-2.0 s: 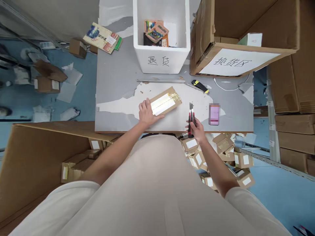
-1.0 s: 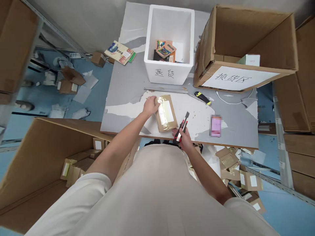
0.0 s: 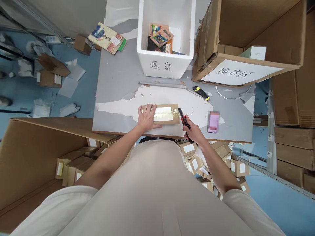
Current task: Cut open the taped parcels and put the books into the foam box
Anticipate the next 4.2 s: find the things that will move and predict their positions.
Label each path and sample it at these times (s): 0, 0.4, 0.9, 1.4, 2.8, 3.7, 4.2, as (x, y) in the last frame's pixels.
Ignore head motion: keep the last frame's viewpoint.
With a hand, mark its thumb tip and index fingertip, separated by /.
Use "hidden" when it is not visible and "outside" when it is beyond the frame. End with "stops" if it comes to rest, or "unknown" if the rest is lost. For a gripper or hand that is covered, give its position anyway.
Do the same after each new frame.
taped cardboard parcel: (162, 115) (161, 113) (163, 115) (167, 116) (162, 111) (156, 116) (158, 117)
red and black utility knife: (185, 125) (187, 123) (187, 130) (189, 139) (184, 127) stops
left hand: (161, 125)/(156, 105) (161, 125)/(157, 105) (162, 124)/(157, 106) (162, 125)/(157, 106) (159, 134)/(158, 123) (141, 123)/(145, 105) (153, 122)/(157, 112)
right hand: (184, 128)/(186, 115) (189, 128)/(186, 117) (186, 134)/(186, 122) (185, 141)/(184, 129) (172, 98)/(172, 93) (173, 126)/(169, 124) (170, 120)/(169, 113)

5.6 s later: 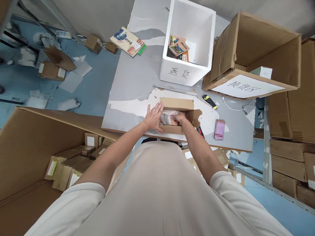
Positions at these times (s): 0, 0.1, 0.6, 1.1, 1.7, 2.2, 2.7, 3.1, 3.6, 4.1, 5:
taped cardboard parcel: (176, 116) (176, 115) (174, 102) (186, 102) stops
small peach-colored book: (173, 121) (173, 120) (188, 111) (177, 118) (182, 118) (185, 114) (180, 113) (185, 118) (179, 111) (181, 115) (176, 108)
white foam wrapping sheet: (168, 117) (168, 116) (191, 105) (174, 106) (142, 107) (139, 114) stops
left hand: (164, 131)/(163, 105) (164, 130)/(163, 104) (164, 113)/(165, 88) (172, 116)/(170, 114) (134, 113)/(132, 113) (145, 114)/(126, 103) (167, 126)/(166, 125) (176, 128)/(177, 132) (169, 122)/(169, 118) (171, 124)/(173, 122) (163, 115)/(166, 115)
right hand: (170, 116)/(173, 113) (173, 116)/(175, 113) (206, 106)/(201, 97) (196, 106)/(201, 90) (196, 114)/(195, 113) (199, 108)/(197, 107) (204, 103)/(195, 103) (197, 108)/(190, 96) (198, 100)/(191, 96) (207, 103)/(196, 95) (202, 99)/(195, 94)

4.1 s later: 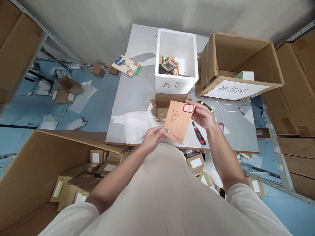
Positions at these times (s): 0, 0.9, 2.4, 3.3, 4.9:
taped cardboard parcel: (165, 106) (165, 106) (188, 128) outside hidden
small peach-colored book: (178, 121) (173, 116) (168, 64) (168, 64) hidden
white foam wrapping sheet: (139, 126) (139, 126) (168, 112) (239, 200) hidden
left hand: (165, 130)/(168, 128) (158, 123)/(162, 123) (163, 123)/(171, 128) (236, 205)/(234, 199) unknown
right hand: (192, 108)/(184, 102) (189, 105)/(184, 101) (187, 144)/(194, 134) (226, 232)/(229, 230) (95, 181)/(98, 176)

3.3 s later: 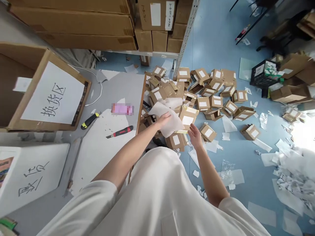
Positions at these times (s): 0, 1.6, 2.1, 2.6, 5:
right hand: (188, 131)/(190, 124) outside outside outside outside

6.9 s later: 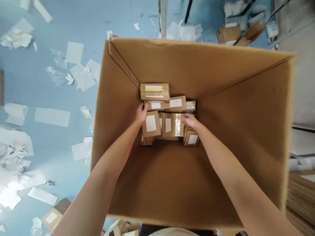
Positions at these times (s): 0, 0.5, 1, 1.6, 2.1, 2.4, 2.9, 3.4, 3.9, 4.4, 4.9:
cardboard parcel with yellowish tape: (155, 92) (155, 95) (212, 152) outside outside outside outside outside outside outside outside
left hand: (148, 104)/(145, 104) (142, 95)/(145, 97) (199, 160)/(188, 136) outside outside outside outside outside unknown
right hand: (178, 119)/(179, 115) (164, 102)/(166, 98) (258, 206)/(267, 179) outside outside outside outside outside outside outside outside

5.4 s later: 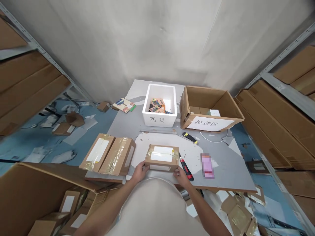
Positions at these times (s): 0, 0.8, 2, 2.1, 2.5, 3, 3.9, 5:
red and black utility knife: (186, 168) (186, 168) (186, 168) (182, 159) (185, 157) (158, 156) (186, 163) (185, 165)
left hand: (149, 167)/(149, 162) (148, 163)/(146, 158) (151, 160)/(145, 157) (150, 160)/(143, 155) (155, 167)/(156, 161) (154, 167)/(156, 162) (155, 167)/(156, 163) (159, 168)/(156, 147)
right hand: (174, 174)/(172, 164) (173, 176)/(175, 161) (175, 158)/(174, 164) (179, 159)/(178, 161) (187, 164)/(187, 155) (164, 159)/(155, 155) (193, 166)/(180, 160) (187, 169)/(185, 160)

